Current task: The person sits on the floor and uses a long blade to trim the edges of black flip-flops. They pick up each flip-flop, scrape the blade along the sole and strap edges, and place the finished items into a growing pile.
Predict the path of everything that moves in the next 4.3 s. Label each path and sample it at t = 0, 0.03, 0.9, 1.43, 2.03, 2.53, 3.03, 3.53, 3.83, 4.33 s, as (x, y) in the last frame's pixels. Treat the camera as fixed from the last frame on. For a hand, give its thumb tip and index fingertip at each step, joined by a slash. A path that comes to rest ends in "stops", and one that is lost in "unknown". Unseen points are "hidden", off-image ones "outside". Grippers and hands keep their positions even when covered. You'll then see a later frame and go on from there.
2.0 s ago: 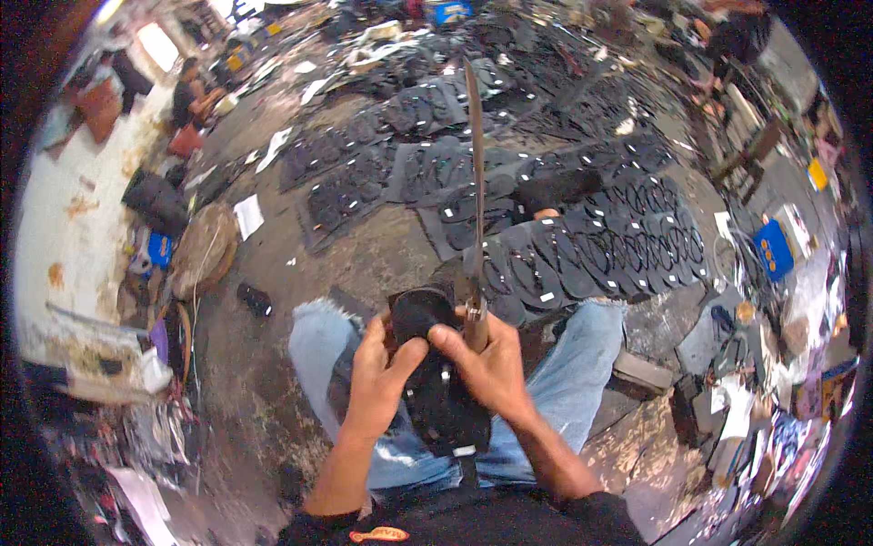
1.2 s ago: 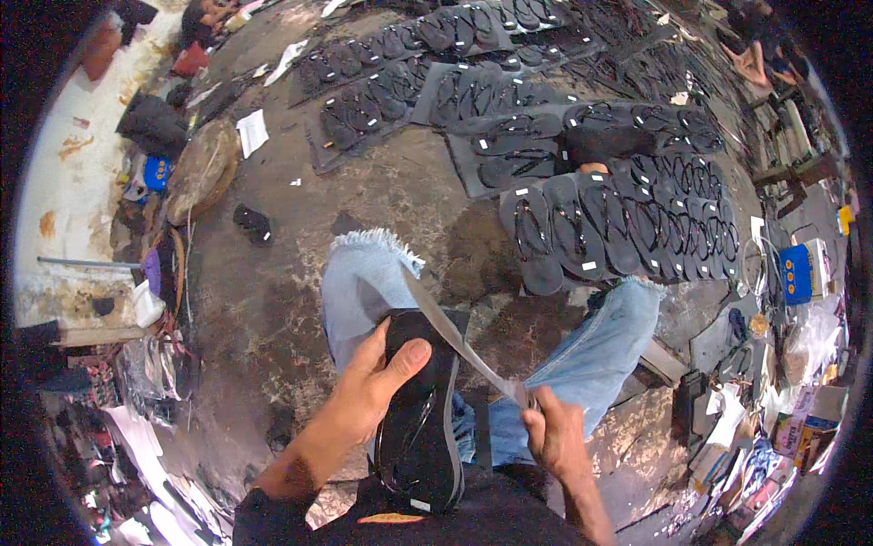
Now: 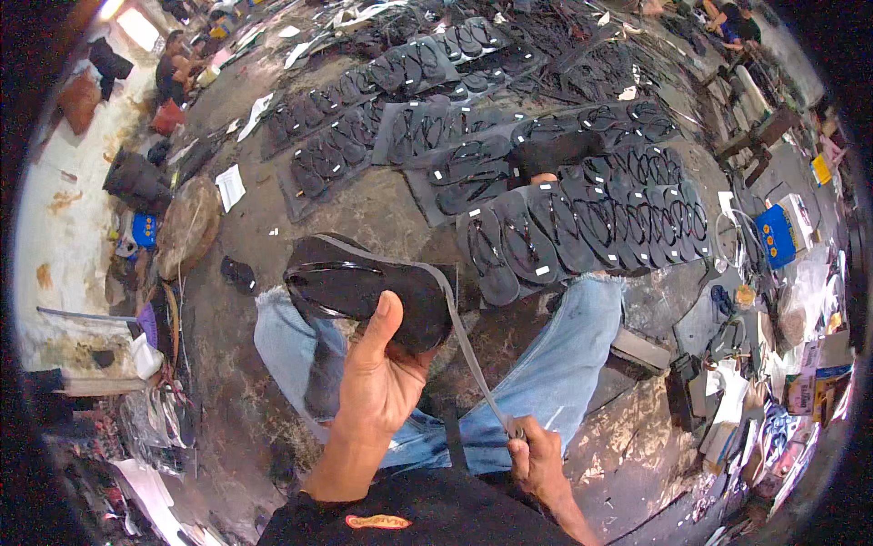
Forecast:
long knife: (475, 366) (475, 362) (398, 305) (352, 268) (412, 190) (448, 414) (333, 331) (518, 366) (475, 376) (412, 333)
black flip-flop: (368, 289) (370, 288) (367, 320) (359, 323) (393, 374) (399, 427) (396, 425) (346, 310) (362, 313) (378, 350)
left hand: (371, 297)/(389, 280) (377, 300)/(394, 282) (372, 363)/(382, 338) (347, 342)/(365, 345) (367, 344)/(358, 320) (356, 365)/(363, 350) (372, 365)/(374, 356) (352, 344)/(352, 320) (387, 346)/(384, 319) (420, 388)/(407, 351)
right hand: (509, 431)/(509, 420) (505, 427)/(509, 416) (455, 363)/(467, 364) (411, 318)/(433, 316) (388, 325)/(403, 301) (507, 470)/(515, 460) (408, 345)/(429, 342) (520, 378)/(505, 363) (518, 440)/(524, 426) (485, 383)/(501, 372)

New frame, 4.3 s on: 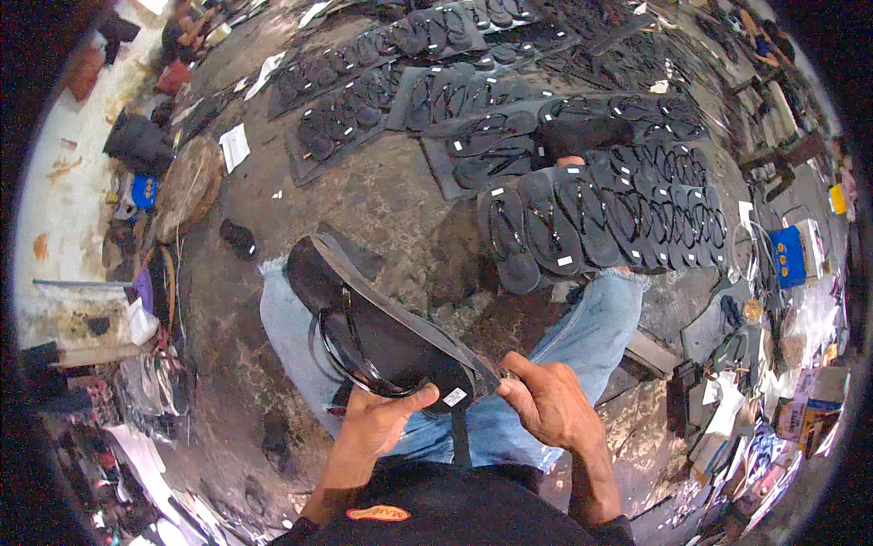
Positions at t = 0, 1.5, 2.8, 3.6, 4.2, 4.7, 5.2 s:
long knife: (423, 328) (493, 276) (465, 242) (501, 132) (591, 210) (438, 397) (416, 345)
black flip-flop: (382, 334) (239, 272) stops
black flip-flop: (510, 239) (443, 232) (449, 240) (437, 311) (380, 394) (383, 420) (390, 408)
black flip-flop: (551, 225) (498, 223) (502, 230) (495, 244) stops
black flip-flop: (589, 217) (544, 220) (549, 222) (536, 232) stops
sheet of black flip-flops: (638, 221) (598, 221) (600, 221) stops
left hand: (430, 389)/(417, 347) (449, 238)/(445, 257) (453, 249)/(457, 265) (432, 330)/(409, 299) (362, 329)/(365, 302) (350, 354)/(360, 333) (388, 363)/(387, 344)
right hand: (498, 389)/(514, 376) (505, 357)/(510, 362) (476, 275)/(484, 251) (440, 252)/(441, 249) (516, 342)/(509, 326) (493, 471)/(500, 458) (475, 402)/(494, 389)

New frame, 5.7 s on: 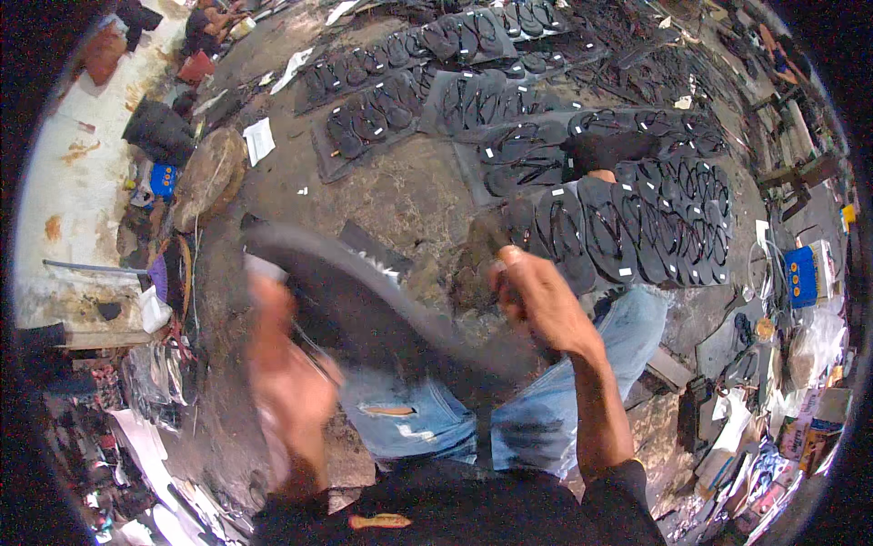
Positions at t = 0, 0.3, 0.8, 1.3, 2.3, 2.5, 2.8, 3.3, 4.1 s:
long knife: (527, 361) (581, 367) (509, 317) (430, 265) (390, 278) (441, 157) (487, 170) (471, 403) (456, 243)
black flip-flop: (375, 311) (410, 274) (451, 303) (428, 320) (400, 322) (400, 330) (423, 376) (427, 415) (427, 397)
left hand: (343, 318)/(336, 289) (426, 302)/(424, 279) (491, 352)/(480, 312) (472, 388)/(459, 348) (426, 383)/(429, 365) (434, 396)/(414, 369) (405, 346)/(385, 302) (393, 341)/(398, 323) (414, 339)/(403, 318)
right hand: (508, 261)/(503, 290) (580, 380)/(563, 362) (551, 399)/(565, 392) (498, 355)/(506, 351) (452, 328)/(467, 325) (443, 252)/(434, 271) (450, 314)/(455, 300) (517, 472)/(526, 464) (462, 352)/(474, 351)

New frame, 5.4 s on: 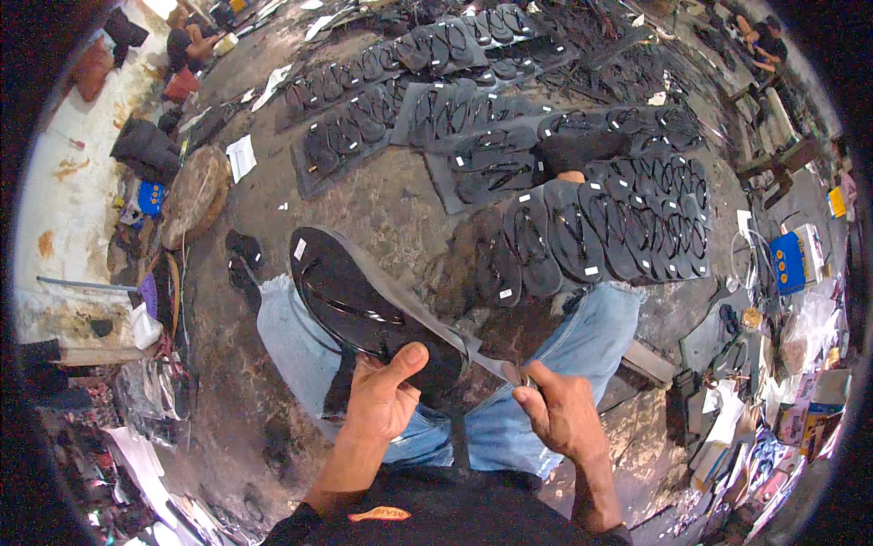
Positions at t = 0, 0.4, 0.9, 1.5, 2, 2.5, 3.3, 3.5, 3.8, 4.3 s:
long knife: (439, 330) (513, 272) (708, 383) (653, 395) (678, 367) (664, 387) (458, 281) (452, 266) (442, 242) hidden
black flip-flop: (371, 307) (416, 330) hidden hidden hidden hidden (245, 280) stops
black flip-flop: (496, 258) (496, 258) (496, 258) (464, 233) (442, 194) (446, 244) (444, 242) (449, 243) (446, 242) (437, 260)
black flip-flop: (533, 246) (533, 246) (533, 246) (514, 234) (483, 212) (497, 241) (487, 237) (486, 238) (483, 240) (473, 261)
sheet of black flip-flops: (600, 232) (600, 232) (600, 232) (601, 238) (572, 224) (571, 233) (562, 228) (563, 229) (561, 228) (559, 243)
left hand: (414, 352)/(400, 310) (438, 390)/(422, 349) (476, 262)/(467, 270) (428, 246)/(430, 240) (454, 223)/(432, 220) (472, 263)/(475, 252) (441, 272)/(446, 293) (444, 274)/(446, 293) (443, 276)/(443, 288) (416, 301)/(422, 315)
right hand: (512, 392)/(527, 380) (507, 357)/(494, 368) (663, 425)/(658, 417) (627, 417)/(621, 418) (636, 414)/(653, 406) (640, 402)/(654, 394) (468, 334)/(480, 348) (464, 311)/(476, 325) (460, 300)/(461, 288) (430, 229)/(435, 220)

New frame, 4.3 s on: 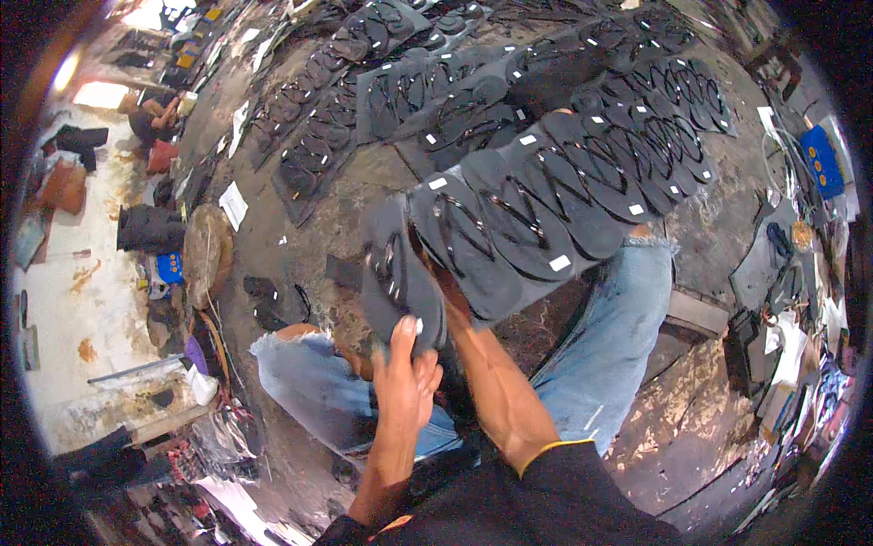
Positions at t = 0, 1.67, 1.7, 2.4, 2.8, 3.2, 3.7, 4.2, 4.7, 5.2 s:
long knife: hidden (423, 368) (412, 365) (363, 192) (468, 331) (407, 349) (522, 287) (381, 325) (396, 169) (472, 436)
black flip-flop: (401, 284) (407, 453) (407, 450) (336, 310) (362, 315) (383, 349) (374, 346) (387, 344) (423, 354) (428, 446)
black flip-flop: (472, 248) (480, 270) stops
sheet of black flip-flops: (566, 198) (588, 178) stops
left hand: (400, 327)/(413, 337) (363, 410)/(385, 384) (365, 410)/(384, 382) (355, 331)/(365, 310) (370, 347)/(366, 325) (395, 389)/(392, 350) (395, 411)/(400, 381) (379, 404)/(407, 399) (422, 418)/(401, 378) (359, 428)/(372, 411)
right hand: (409, 233)/(416, 218) (508, 433)/(525, 410) (503, 427)/(520, 404) (450, 332)/(437, 279) (528, 406)/(546, 389) (511, 411)/(535, 392) (491, 329)/(487, 324) (456, 386)/(472, 369) (395, 305)/(408, 299) (538, 490)/(546, 474)

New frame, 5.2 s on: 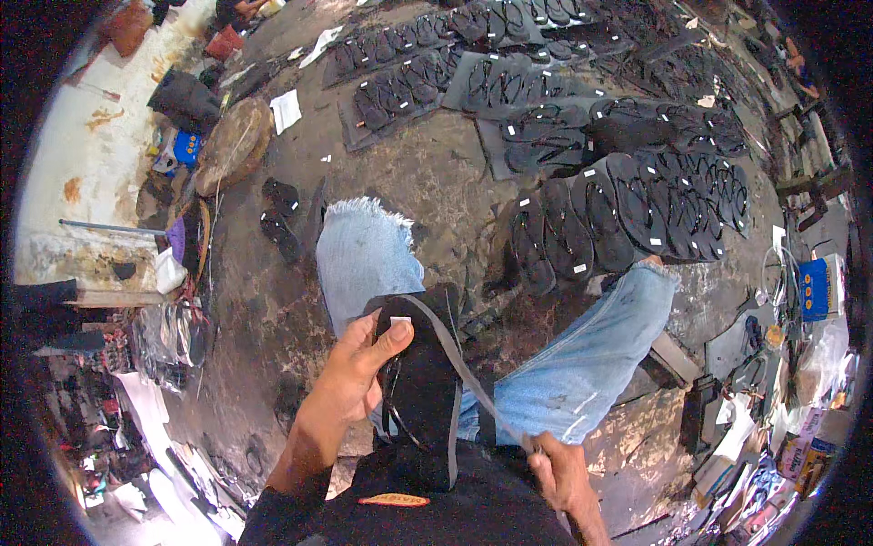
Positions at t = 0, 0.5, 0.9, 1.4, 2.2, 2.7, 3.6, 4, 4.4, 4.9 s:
long knife: (475, 386) (419, 302) (463, 316) (518, 333) (453, 241) (638, 273) (508, 233) (494, 211) (492, 169) (489, 169)
black flip-flop: (420, 389) (430, 400) (385, 302) (407, 253) (432, 326) (288, 214) stops
black flip-flop: (532, 246) (532, 246) (532, 246) (532, 246) (532, 246) (531, 242) (505, 198) (502, 209) (506, 206) (468, 244)
sheet of black flip-flops: (628, 213) (628, 213) (628, 213) (628, 213) (628, 213) (628, 214) (609, 207) (610, 211) (613, 211) (625, 214)
left hand: (406, 322)/(416, 315) (441, 336)/(442, 331) (337, 235)/(350, 219) (448, 276)/(460, 266) (466, 369)/(453, 320) (536, 252)/(530, 259) (502, 214)/(495, 226) (498, 220)/(498, 234) (501, 217)/(500, 233) (456, 272)/(453, 271)
right hand: (529, 454)/(532, 444) (502, 360)/(517, 354) (478, 235)/(475, 267) (551, 413)/(546, 398) (521, 313)/(524, 303) (607, 352)/(574, 359) (522, 291)/(522, 313) (500, 267)/(508, 265) (505, 250)/(513, 224) (485, 208)/(473, 226)

